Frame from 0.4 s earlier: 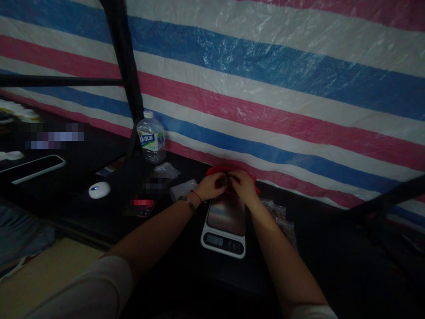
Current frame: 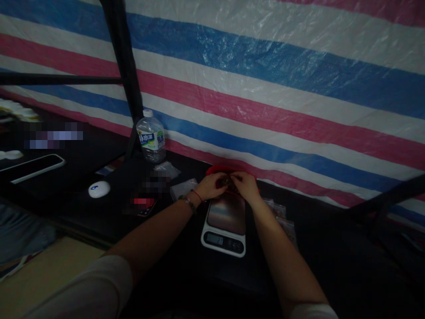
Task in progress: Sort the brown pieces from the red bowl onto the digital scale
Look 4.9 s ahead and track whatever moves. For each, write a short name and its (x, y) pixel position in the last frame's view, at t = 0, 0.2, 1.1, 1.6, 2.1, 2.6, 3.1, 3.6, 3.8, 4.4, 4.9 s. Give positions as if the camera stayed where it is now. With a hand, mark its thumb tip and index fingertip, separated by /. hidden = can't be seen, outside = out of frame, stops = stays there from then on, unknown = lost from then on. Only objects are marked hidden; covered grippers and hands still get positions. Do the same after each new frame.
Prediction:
right hand: (234, 177)/(229, 176) (236, 181)/(230, 179) (233, 183)/(229, 182) (232, 184)/(229, 185) (230, 178)/(228, 180) (234, 176)/(230, 176) (235, 187)/(231, 186) (235, 186)/(232, 186) (235, 187)/(233, 187) (237, 189)/(234, 188) (235, 178)/(232, 177)

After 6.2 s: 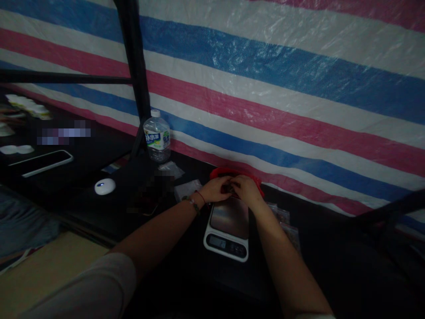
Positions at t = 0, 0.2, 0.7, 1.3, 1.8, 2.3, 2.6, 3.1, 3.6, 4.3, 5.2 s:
left hand: (231, 195)/(236, 181) (231, 195)/(236, 180) (231, 195)/(235, 180) (229, 191)/(232, 176) stops
right hand: (233, 184)/(227, 183) (233, 184)/(228, 184) (233, 184)/(228, 185) (241, 181)/(234, 180) (243, 195)/(239, 197) (244, 187)/(239, 186) (237, 191)/(232, 189) (238, 180)/(234, 178) (236, 181)/(230, 179) (238, 180)/(232, 179) (240, 178)/(235, 177)

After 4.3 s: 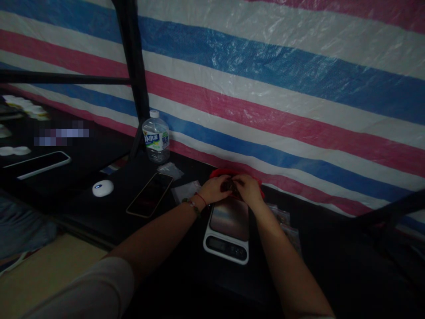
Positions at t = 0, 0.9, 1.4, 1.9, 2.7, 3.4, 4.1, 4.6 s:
small clear plastic cup: (226, 186) (225, 184) (228, 188) (225, 182) (238, 210) stops
small clear plastic pouch: hidden hidden hidden hidden hidden (208, 193) (232, 187) (221, 187)
left hand: (231, 193)/(232, 178) (230, 190)/(229, 176) (231, 196)/(235, 181) (227, 186)/(228, 172) (230, 191)/(234, 183) (209, 203)/(220, 185) (236, 195)/(241, 175) (228, 197)/(229, 176)
right hand: (237, 181)/(232, 180) (239, 179)/(234, 178) (238, 192)/(233, 192) (240, 193)/(235, 191) (240, 190)/(236, 190) (243, 181)/(237, 178) (231, 190)/(226, 182) (241, 209)/(240, 190)

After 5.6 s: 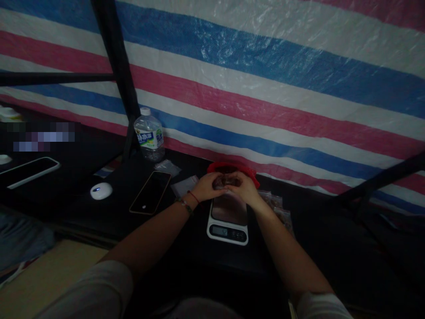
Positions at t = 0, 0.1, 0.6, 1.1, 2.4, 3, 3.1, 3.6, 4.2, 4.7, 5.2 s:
small clear plastic cup: (230, 182) (229, 180) (234, 179) (228, 198) (228, 198) (226, 196) (227, 199) (224, 174) stops
small clear plastic pouch: (219, 183) (218, 182) (217, 178) (201, 168) (207, 173) hidden hidden hidden hidden hidden hidden
left hand: (226, 192)/(224, 177) (226, 191)/(224, 176) (223, 183)/(221, 171) (206, 167)/(203, 161) (214, 178)/(212, 166) (227, 207)/(232, 189) (229, 207)/(234, 193) (226, 179)/(228, 176) stops
right hand: (225, 186)/(226, 177) (224, 185)/(223, 177) (233, 186)/(231, 170) (232, 185)/(229, 176) (228, 179)/(223, 180) (226, 183)/(223, 177) (228, 182)/(224, 178) (232, 180)/(228, 180) (229, 175)/(225, 173) (229, 175)/(227, 173) (232, 172)/(225, 171)

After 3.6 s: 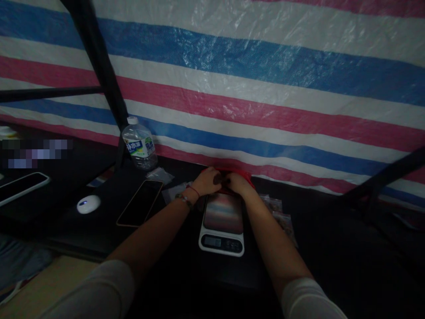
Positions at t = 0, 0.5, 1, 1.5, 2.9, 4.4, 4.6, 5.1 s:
left hand: (219, 184)/(222, 180) (221, 186)/(222, 181) (222, 187)/(223, 179) (220, 184)/(221, 178) (219, 185)/(221, 175) (220, 185)/(221, 176) (219, 182)/(219, 173) (219, 182)/(220, 171)
right hand: (227, 185)/(223, 184) (223, 179)/(219, 178) (223, 179)/(221, 177) (226, 176)/(219, 175) unknown

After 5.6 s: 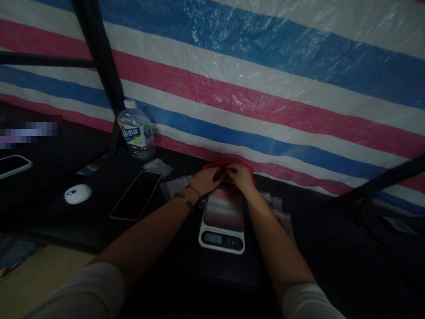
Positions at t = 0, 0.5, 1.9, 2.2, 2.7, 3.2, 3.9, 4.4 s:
right hand: (229, 172)/(224, 169) (224, 172)/(219, 169) (224, 172)/(220, 172) (227, 171)/(222, 169) (228, 170)/(223, 168) (228, 181)/(222, 179) (225, 174)/(219, 171) (226, 173)/(220, 172)

